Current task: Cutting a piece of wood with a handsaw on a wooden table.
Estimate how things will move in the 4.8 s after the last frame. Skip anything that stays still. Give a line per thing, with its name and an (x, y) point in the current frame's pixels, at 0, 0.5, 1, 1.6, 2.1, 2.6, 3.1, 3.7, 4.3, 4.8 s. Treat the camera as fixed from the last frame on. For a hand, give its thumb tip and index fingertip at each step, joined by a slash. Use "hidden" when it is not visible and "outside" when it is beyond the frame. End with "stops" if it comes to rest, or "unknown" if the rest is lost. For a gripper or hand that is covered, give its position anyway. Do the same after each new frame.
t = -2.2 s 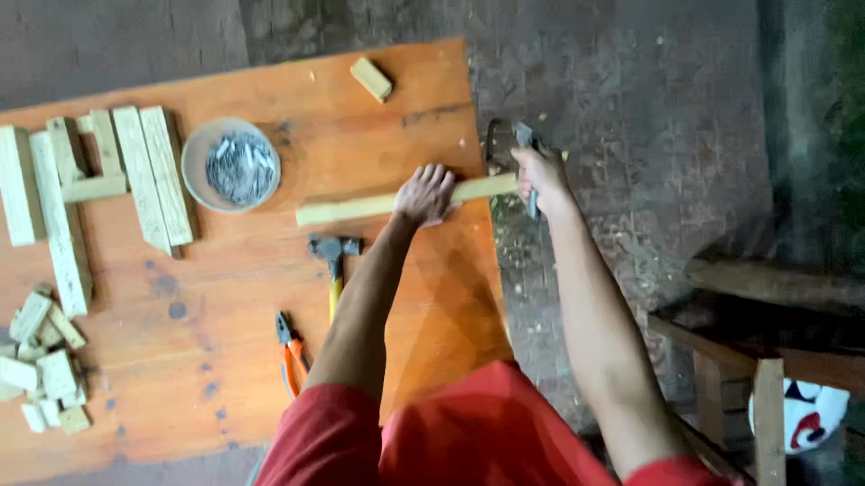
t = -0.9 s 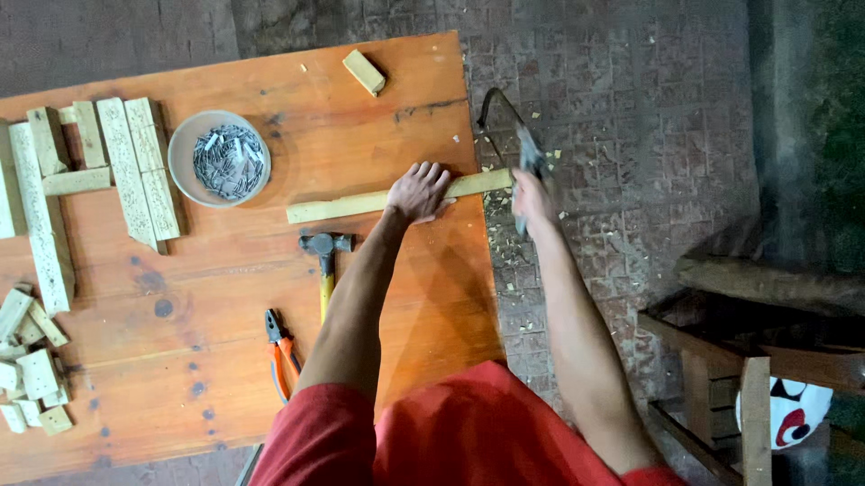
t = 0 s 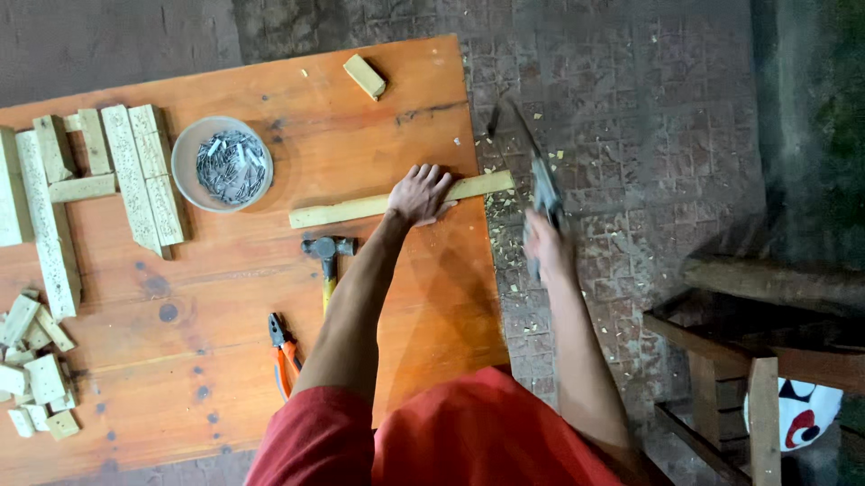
hacksaw with gray handle: (539, 171) (530, 173) (539, 169) (555, 225) (508, 131) (554, 169) (518, 153) (551, 174) (552, 203) (537, 170)
left hand: (451, 208)/(445, 180) (447, 208)/(444, 177) (451, 204)/(446, 179) (450, 208)/(443, 180) (442, 191)/(447, 163) (451, 208)/(449, 181) (449, 211)/(454, 184) (452, 207)/(446, 178) (458, 205)/(462, 173) (457, 205)/(461, 175)
right hand: (529, 209)/(535, 228) (520, 214)/(525, 233) (530, 204)/(537, 238) (545, 273)/(553, 317) (501, 140)/(506, 159) (542, 180)/(557, 213) (509, 163)/(512, 176) (536, 199)/(550, 232) (550, 244)/(551, 266) (555, 181)/(540, 230)

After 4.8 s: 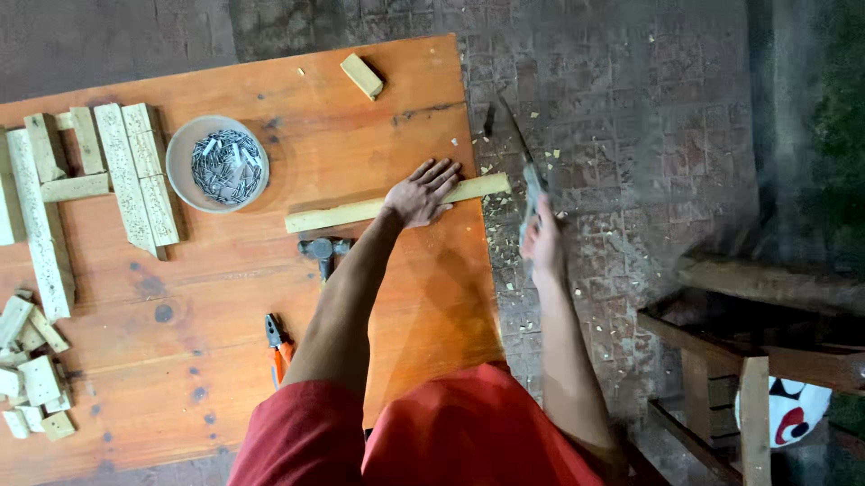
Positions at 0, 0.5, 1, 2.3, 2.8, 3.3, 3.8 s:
hacksaw with gray handle: (531, 175) (537, 182) (525, 159) (525, 154) (544, 182) (520, 148) (522, 156)
right hand: (548, 187)/(533, 235) (554, 206)/(532, 246) (537, 181)/(529, 200) (539, 161)/(524, 203) (570, 197)/(551, 252) (531, 148)/(518, 187) (519, 180)/(518, 206)

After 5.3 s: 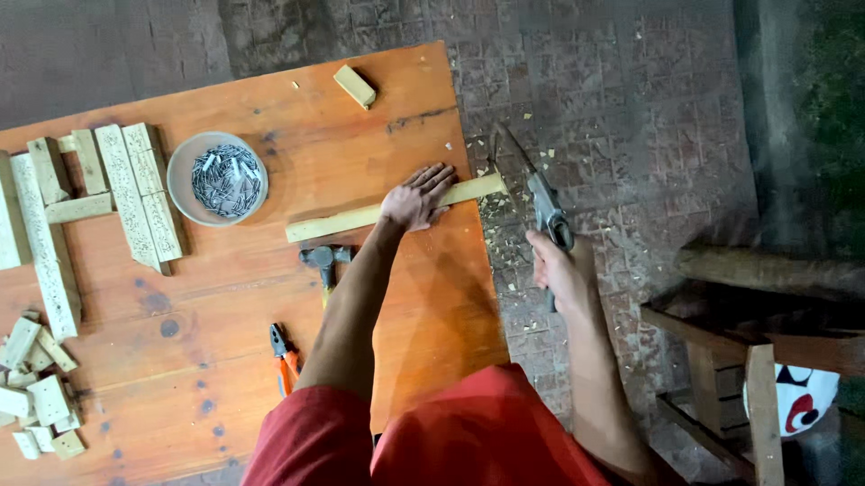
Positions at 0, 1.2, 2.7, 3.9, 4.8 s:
hacksaw with gray handle: (538, 192) (542, 207) (556, 196) (510, 139) (547, 199)
left hand: (448, 210)/(455, 177) (449, 210)/(454, 176) (450, 200)/(448, 174) (455, 199)/(436, 182) (438, 173)/(422, 184)
right hand: (528, 233)/(540, 266) (530, 245)/(542, 277) (544, 234)/(565, 265) (504, 170)/(510, 190) (539, 246)/(546, 277)

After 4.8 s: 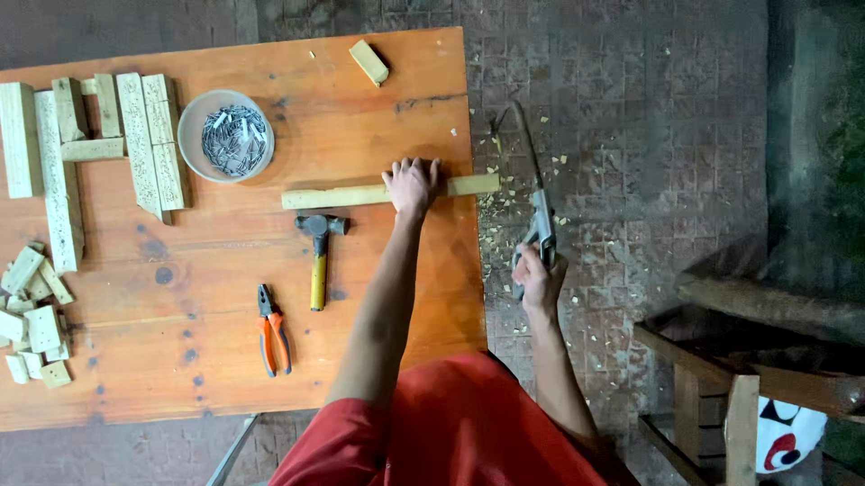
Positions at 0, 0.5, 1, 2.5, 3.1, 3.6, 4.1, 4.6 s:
hacksaw with gray handle: (537, 196) (530, 218) (509, 145) (513, 147) (516, 173) (515, 237) (517, 172) (524, 219)
left hand: (438, 161)/(422, 171) (423, 153)/(423, 166) (421, 155)/(421, 168) (423, 158)/(423, 169) (429, 158)/(427, 169) stops
right hand: (523, 242)/(526, 272) (510, 274)/(515, 300) (495, 189)/(493, 205) (494, 192)/(494, 214) (494, 221)/(495, 237) (498, 300)/(504, 327) (521, 224)/(502, 255) (537, 280)/(515, 310)

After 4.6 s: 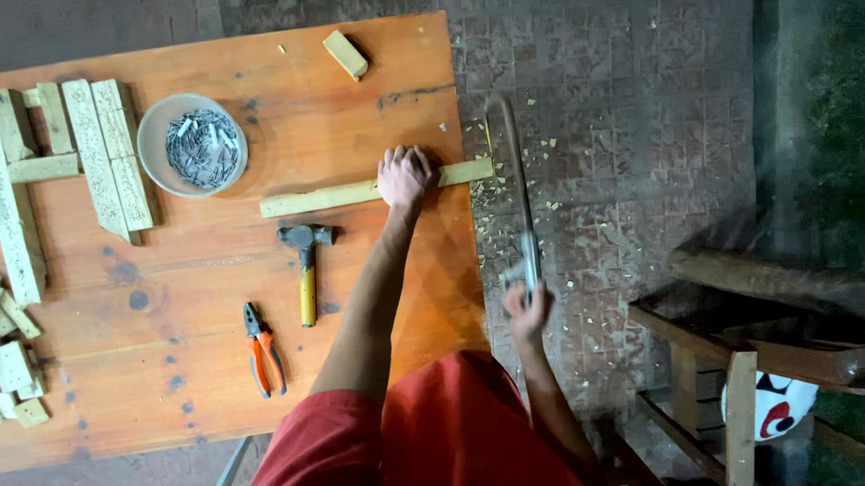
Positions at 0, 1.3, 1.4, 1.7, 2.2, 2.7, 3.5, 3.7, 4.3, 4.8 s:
hacksaw with gray handle: (526, 216) (527, 221) (522, 200) (514, 149) (508, 138) (528, 233) (520, 198) (514, 133) (508, 148) (527, 211)
right hand: (544, 281)/(521, 314) (546, 281)/(522, 315) (542, 259)/(513, 297) (521, 194)/(498, 225) (520, 187)/(499, 223) (544, 295)/(518, 331) (534, 255)/(511, 286) (521, 176)/(497, 206) (514, 191)/(494, 225) (544, 272)/(523, 304)

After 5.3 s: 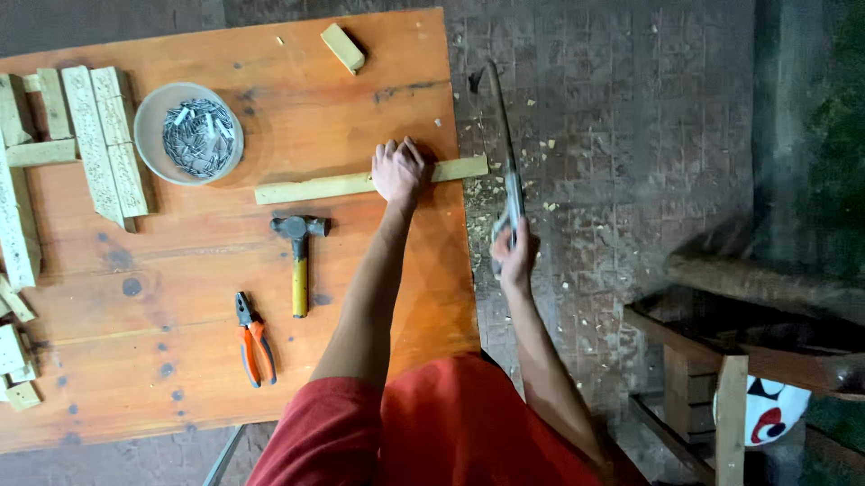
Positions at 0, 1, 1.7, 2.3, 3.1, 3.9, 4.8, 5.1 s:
hacksaw with gray handle: (511, 170) (531, 206) (513, 140) (533, 182) (511, 134) (541, 185) (548, 191) (506, 145)
left hand: (407, 140)/(407, 151) (425, 142)/(411, 148) (444, 183)/(435, 159) (449, 193)/(439, 164) (452, 192)/(438, 166) (444, 193)/(438, 166) stops
right hand: (523, 216)/(503, 250) (552, 256)/(528, 294) (528, 147)/(509, 185) (548, 197)/(533, 249) (503, 144)/(500, 176) (529, 207)/(543, 254) (533, 228)/(551, 264) (494, 160)/(501, 178)

